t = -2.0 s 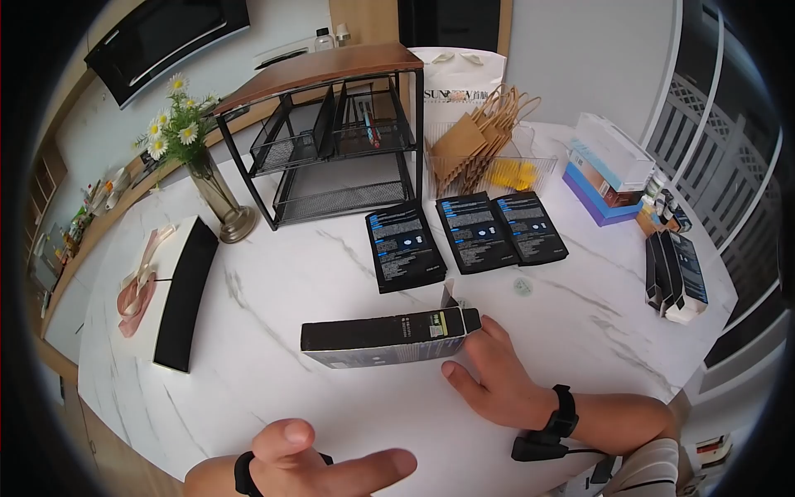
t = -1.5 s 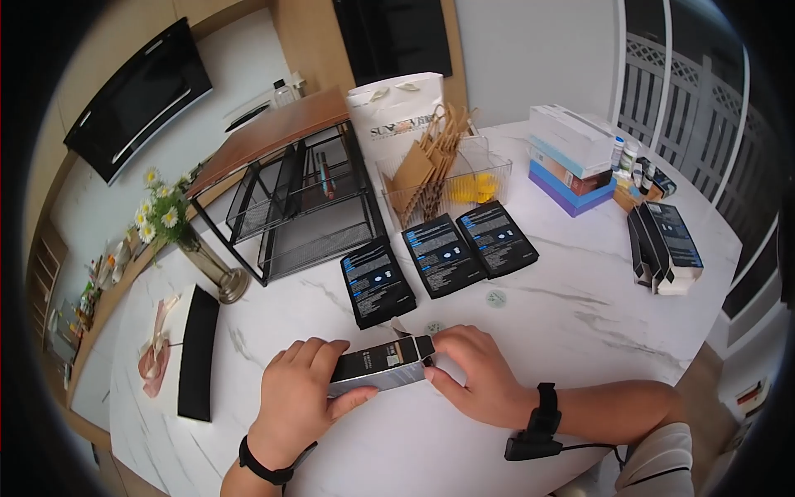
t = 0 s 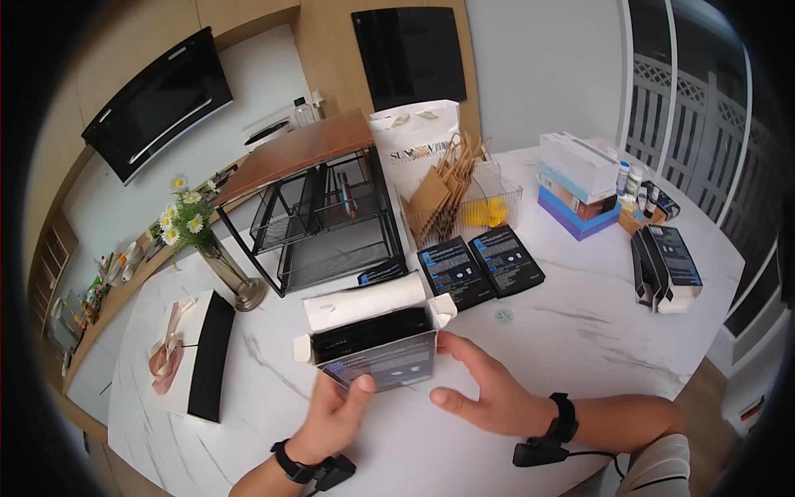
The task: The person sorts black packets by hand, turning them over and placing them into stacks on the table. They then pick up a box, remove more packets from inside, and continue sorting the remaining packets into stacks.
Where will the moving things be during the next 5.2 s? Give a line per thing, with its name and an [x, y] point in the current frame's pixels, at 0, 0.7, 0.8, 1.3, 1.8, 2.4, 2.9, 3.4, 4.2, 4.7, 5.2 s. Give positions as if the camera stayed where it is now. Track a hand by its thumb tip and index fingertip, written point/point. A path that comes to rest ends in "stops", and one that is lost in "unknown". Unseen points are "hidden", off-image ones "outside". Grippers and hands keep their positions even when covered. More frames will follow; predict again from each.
black cardboard packet box: [375, 347] [412, 368] [411, 368] [423, 390] [421, 395] [416, 376] [406, 403] [283, 330] [268, 317] stops
stack of black packets with blue print: [383, 272] [383, 272] [383, 272] [383, 272] [383, 272] [383, 272] [383, 272] [383, 272] [383, 272] [399, 290] [399, 287]
left hand: [373, 379]/[360, 336] [372, 401]/[365, 354] [348, 397]/[367, 355] [380, 413]/[372, 385] [384, 421]/[381, 395] [390, 399]/[355, 333] [414, 452]/[378, 378] [284, 366]/[288, 329] [318, 354]/[296, 314] [437, 325]/[405, 291] [416, 328]/[395, 297]
right hand: [435, 388]/[441, 335] [447, 394]/[452, 346] [451, 390]/[460, 346] [453, 399]/[466, 357] [459, 399]/[455, 376] [447, 391]/[441, 340] [443, 390]/[444, 386] [438, 396]/[443, 398] [433, 404]/[435, 405] [431, 406]/[437, 408] [433, 413]/[440, 413]

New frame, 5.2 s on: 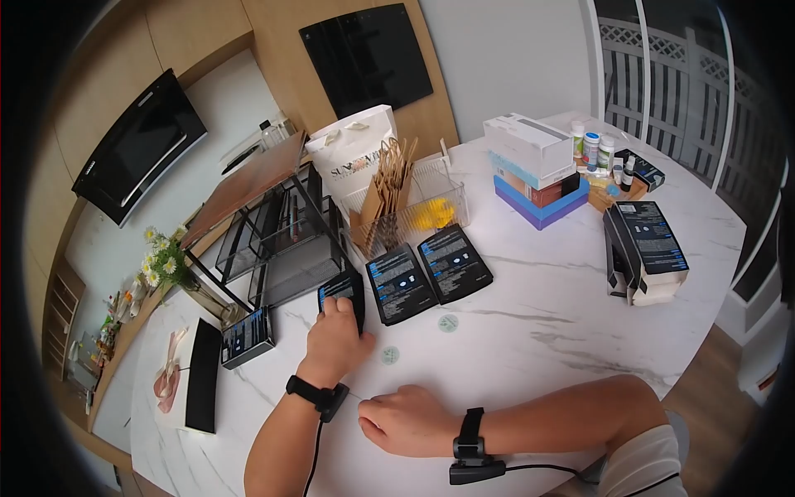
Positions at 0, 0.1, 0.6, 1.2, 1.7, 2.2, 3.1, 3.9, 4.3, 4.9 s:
stack of black packets with blue print: [343, 302] [344, 302] [354, 329] [345, 379] [334, 387] [337, 388] [360, 371] stops
left hand: [365, 339]/[343, 311] [360, 341]/[343, 316] [358, 378]/[345, 367] [317, 392]/[286, 349] [304, 403]/[294, 392] [277, 388]/[293, 393] [298, 367]/[319, 373] [312, 385]/[312, 377] [327, 389]/[315, 378] [331, 391]/[313, 374]
right hand: [370, 422]/[378, 422] [370, 421]/[379, 421] [360, 385]/[378, 355] [361, 399]/[348, 371] [350, 398]/[346, 366] [356, 403]/[348, 365] [375, 381]/[372, 341] [374, 383]/[372, 347] stops

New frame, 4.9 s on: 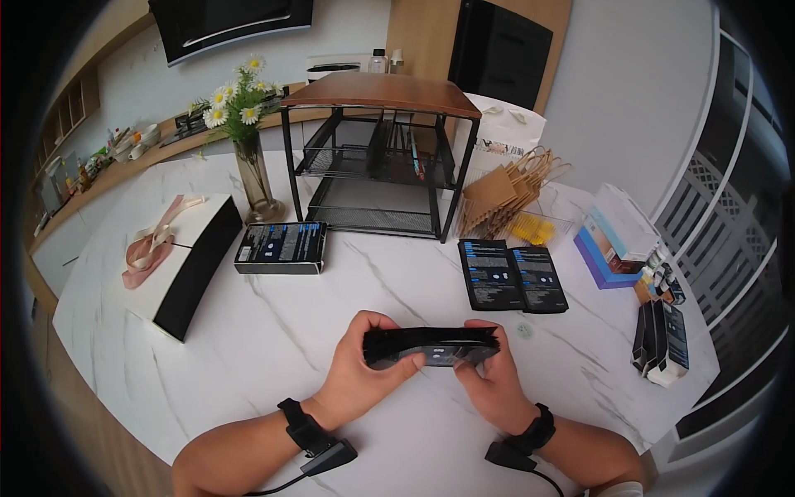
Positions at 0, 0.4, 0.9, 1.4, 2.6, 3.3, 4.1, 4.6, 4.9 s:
stack of black packets with blue print: [431, 347] [431, 347] [445, 349] [439, 365] [435, 359] [427, 371] [443, 383] [443, 392] [436, 394]
left hand: [422, 360]/[394, 331] [409, 345]/[397, 339] [411, 361]/[407, 348] [416, 367]/[415, 343] [427, 388]/[421, 346] [423, 390]/[432, 365] [399, 352]/[439, 370] [431, 388]/[463, 388] [443, 411]/[457, 398]
right hand: [458, 365]/[466, 327] [458, 363]/[467, 327] [478, 365]/[491, 308] [445, 382]/[462, 354] [438, 388]/[442, 357] [440, 395]/[429, 361] [465, 359]/[436, 364] [456, 378]/[436, 384] [470, 356]/[438, 372]

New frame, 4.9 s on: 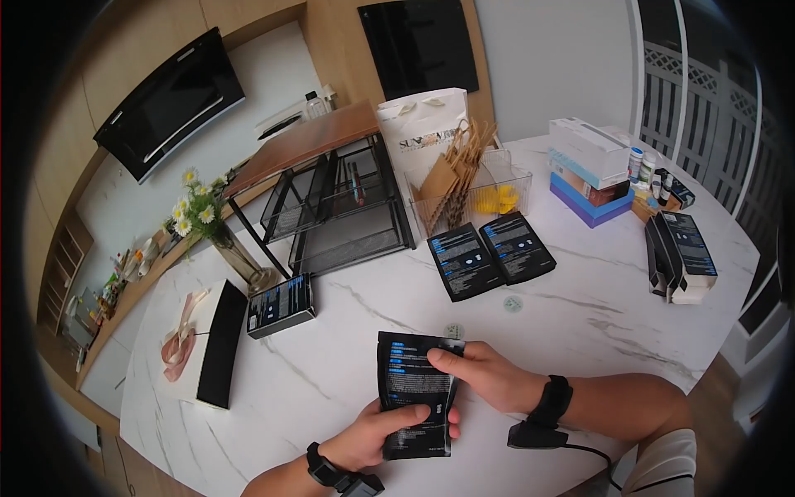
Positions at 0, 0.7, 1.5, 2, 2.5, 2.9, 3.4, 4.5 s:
stack of black packets with blue print: [417, 394] [415, 389] [416, 388] [422, 382] [399, 392] [343, 373] [371, 394] [319, 374]
left hand: [423, 408]/[446, 392] [422, 401]/[438, 388] [415, 405]/[431, 386] [431, 400]/[439, 385] [401, 417]/[414, 397] [334, 366]/[355, 363] [371, 397]/[382, 382] [302, 366]/[343, 364]
right hand: [435, 352]/[417, 373] [417, 398]/[410, 380] [415, 390]/[408, 371] [418, 392]/[411, 373] [410, 400]/[410, 375] [439, 371]/[445, 344] [412, 411]/[425, 359] [442, 381]/[461, 375]

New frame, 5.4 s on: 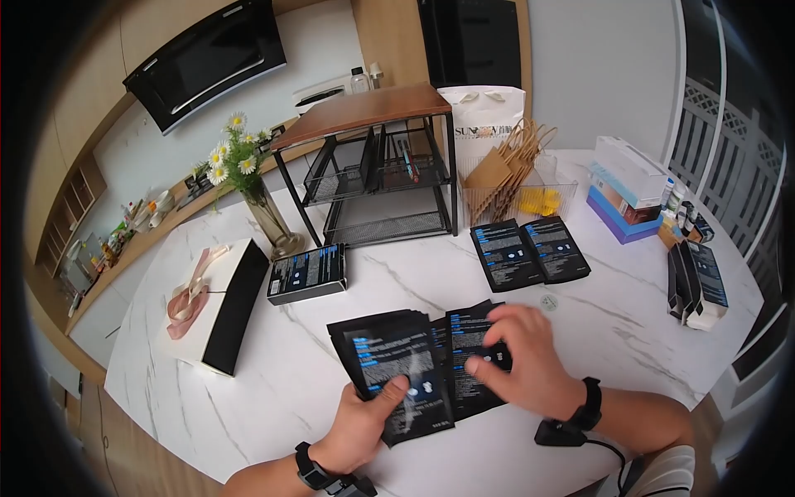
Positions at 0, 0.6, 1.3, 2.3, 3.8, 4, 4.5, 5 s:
stack of black packets with blue print: [395, 375] [364, 354] [377, 364] [421, 390] [462, 366] [462, 366] [435, 359] [441, 363]
left hand: [405, 376]/[412, 369] [367, 355]/[377, 346] [373, 358]/[389, 351] [425, 398]/[434, 399] [413, 389]/[418, 368] [441, 414]/[436, 373] [436, 411]/[420, 368] [422, 382]/[409, 349]
right hand: [474, 366]/[494, 344] [476, 371]/[494, 351] [505, 356]/[520, 350] [450, 404]/[468, 392] [586, 333]/[599, 331] [627, 324]/[637, 321] [444, 351]/[443, 344] [460, 377]/[464, 353]

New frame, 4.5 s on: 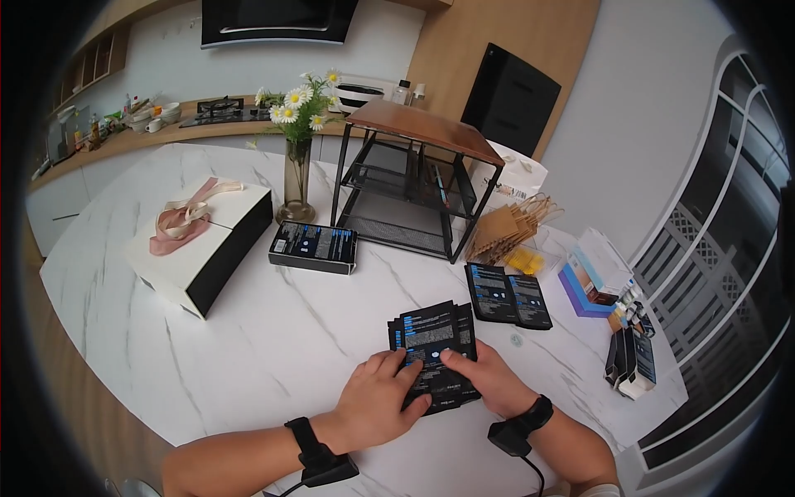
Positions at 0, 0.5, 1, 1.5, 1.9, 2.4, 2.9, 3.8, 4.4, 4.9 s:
stack of black packets with blue print: [436, 355] [457, 355] [470, 352] [475, 337] [458, 344] [468, 342] [467, 367] [462, 369] stops
left hand: [424, 403]/[415, 362] [431, 370]/[430, 338] [455, 384]/[449, 336] [438, 359]/[442, 330] [437, 363]/[431, 332] [449, 357]/[436, 336] [433, 339]/[436, 351] stops
right hand: [447, 350]/[439, 347] [466, 371]/[469, 353] [474, 377]/[475, 343] [493, 361]/[506, 325] [480, 367]/[493, 324] [467, 377]/[481, 340] [498, 353]/[488, 352] [491, 357]/[480, 358] [498, 365]/[479, 349] [473, 379]/[466, 364]

